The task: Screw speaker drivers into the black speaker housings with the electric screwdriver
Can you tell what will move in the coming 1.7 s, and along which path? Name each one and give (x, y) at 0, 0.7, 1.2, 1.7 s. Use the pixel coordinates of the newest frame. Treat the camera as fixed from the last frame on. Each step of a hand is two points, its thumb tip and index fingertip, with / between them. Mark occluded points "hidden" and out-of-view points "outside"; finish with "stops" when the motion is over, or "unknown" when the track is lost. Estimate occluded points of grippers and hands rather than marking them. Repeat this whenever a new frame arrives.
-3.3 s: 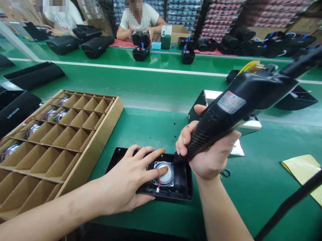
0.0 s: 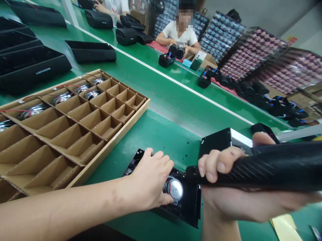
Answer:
black electric screwdriver: (267, 169) (236, 150) (229, 148) (224, 158)
right hand: outside/(260, 133) (268, 169)/(214, 132) (257, 164)/(206, 133) (244, 177)/(192, 147)

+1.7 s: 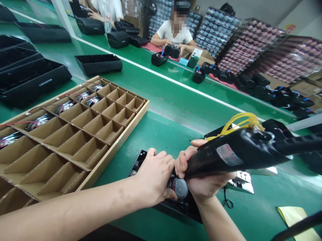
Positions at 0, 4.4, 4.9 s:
black electric screwdriver: (224, 154) outside outside
black speaker housing with two drivers: (167, 186) hidden (179, 199)

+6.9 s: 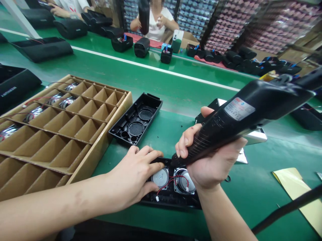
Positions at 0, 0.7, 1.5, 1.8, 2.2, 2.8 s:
black electric screwdriver: (230, 122) (205, 134) outside outside outside (311, 160)
black speaker housing with two drivers: (168, 183) (169, 181) (170, 182) (176, 189) (176, 191) (173, 190)
left hand: (159, 185)/(161, 172) (158, 185)/(160, 172) (139, 201)/(162, 174) (142, 201)/(166, 182) (134, 206)/(166, 187) (135, 210)/(160, 187)
right hand: (250, 138)/(203, 110) (225, 153)/(181, 126) unknown

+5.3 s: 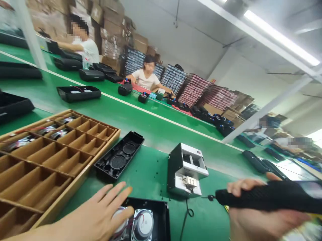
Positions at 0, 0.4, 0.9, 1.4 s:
black electric screwdriver: (277, 197) (234, 176) (237, 183) (221, 212)
black speaker housing with two drivers: (130, 222) (131, 220) (134, 216) (134, 217)
left hand: (97, 237)/(130, 214) outside/(141, 225) outside/(142, 221) outside/(142, 221)
right hand: outside/(266, 178) (251, 187)/(225, 162) (258, 200)/(227, 166) (244, 214)/(222, 182)

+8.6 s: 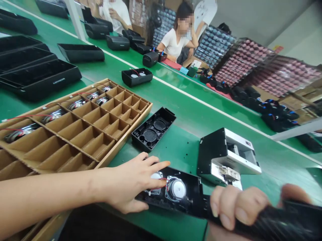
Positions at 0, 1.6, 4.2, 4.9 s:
black electric screwdriver: hidden (225, 195) hidden (219, 198)
black speaker housing with two drivers: (165, 188) (164, 188) (158, 186) (159, 183)
left hand: (146, 208)/(165, 184) (146, 208)/(164, 184) (132, 213)/(159, 181) (134, 203)/(157, 182)

